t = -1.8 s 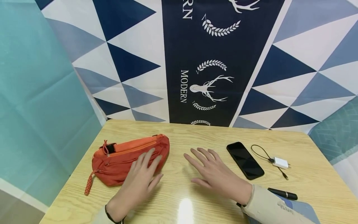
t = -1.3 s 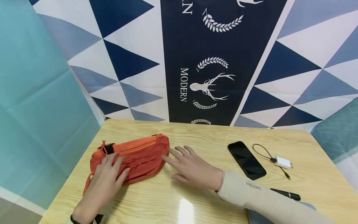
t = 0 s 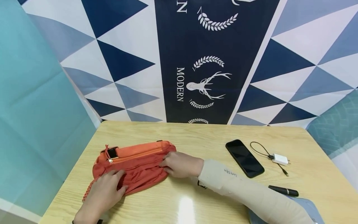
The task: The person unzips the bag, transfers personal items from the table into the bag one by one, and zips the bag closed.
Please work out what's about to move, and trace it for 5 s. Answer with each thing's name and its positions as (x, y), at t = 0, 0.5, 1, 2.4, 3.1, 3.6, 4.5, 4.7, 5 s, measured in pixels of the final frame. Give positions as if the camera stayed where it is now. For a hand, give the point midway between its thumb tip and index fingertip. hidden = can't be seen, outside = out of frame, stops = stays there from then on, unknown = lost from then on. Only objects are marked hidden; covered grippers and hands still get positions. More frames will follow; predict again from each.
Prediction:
red-orange waist bag: (135, 167) (151, 171) (168, 174) (198, 187) (200, 191) (197, 191) (195, 190) (194, 191) (193, 193)
left hand: (133, 181) (148, 185) (164, 186) (186, 190) (189, 188) (178, 166) (173, 169) stops
right hand: (169, 170) (186, 178) (202, 184) (227, 208) (233, 213) (223, 202) (188, 176) (184, 172) (179, 167)

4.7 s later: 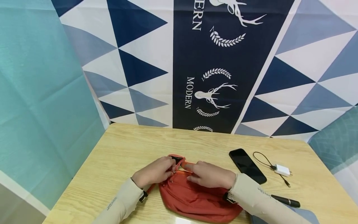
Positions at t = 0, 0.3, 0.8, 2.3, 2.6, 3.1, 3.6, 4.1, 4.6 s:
red-orange waist bag: (199, 192) (199, 194) (196, 193) (193, 193) (192, 193) (186, 186) (188, 182) (193, 188) (193, 193)
left hand: (179, 172) (181, 170) (180, 168) (177, 171) (175, 171) (166, 165) (163, 163) (172, 173) (175, 178)
right hand: (190, 175) (185, 168) (191, 172) (211, 183) (216, 184) (224, 184) (243, 183) (249, 176) (240, 177)

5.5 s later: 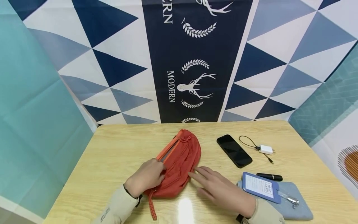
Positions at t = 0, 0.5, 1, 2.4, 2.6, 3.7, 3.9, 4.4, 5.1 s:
red-orange waist bag: (176, 164) (179, 176) (182, 175) (187, 174) (187, 174) (189, 173) (189, 172) (190, 174) (192, 173)
left hand: (170, 176) (183, 195) (189, 192) (181, 181) (181, 179) (187, 176) (189, 180) (184, 169) (179, 158)
right hand: (198, 181) (205, 175) (196, 203) (215, 187) (206, 195) (201, 201) (201, 203) (194, 208) (192, 202)

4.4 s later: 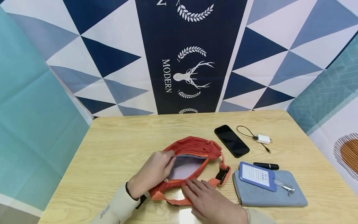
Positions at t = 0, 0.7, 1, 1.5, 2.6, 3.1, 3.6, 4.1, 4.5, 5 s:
blue ID card holder: (257, 175) (257, 175) (257, 175) (257, 175) (257, 175) (256, 175) (261, 169) (274, 159) (277, 160) (279, 157)
left hand: (181, 161) (175, 151) (186, 161) (180, 155) (176, 160) (178, 163) (181, 164) (183, 167) stops
right hand: (191, 198) (189, 193) (190, 192) (191, 194) (220, 170) (257, 182) (264, 174) (279, 166) (281, 169) (289, 171)

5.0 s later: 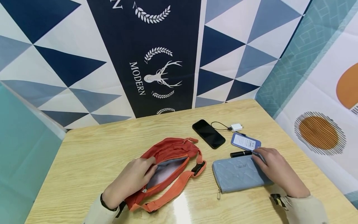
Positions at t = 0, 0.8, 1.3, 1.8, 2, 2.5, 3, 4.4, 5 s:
light blue quilted wallet: (243, 174) (241, 178) (236, 174) (243, 166) (247, 154) (245, 150) (222, 157) (203, 151) (199, 158)
right hand: (259, 154) (258, 164) (260, 163) (266, 152) (273, 146) (273, 144) (244, 143) (215, 128) (210, 133)

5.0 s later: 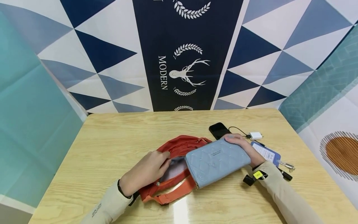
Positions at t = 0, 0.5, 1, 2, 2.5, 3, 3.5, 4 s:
red-orange waist bag: (175, 166) (174, 166) (175, 165) (169, 163) (165, 170) (165, 171) (168, 169) (171, 170)
light blue quilted wallet: (218, 161) (210, 167) (198, 169) (189, 162) (186, 166) (186, 165) (188, 162) (186, 169)
left hand: (175, 163) (175, 160) (179, 163) (178, 164) (179, 179) (178, 162) (181, 155) (185, 157)
right hand: (230, 137) (222, 146) (216, 146) (213, 148) (206, 150) (209, 149) (207, 149) (201, 158)

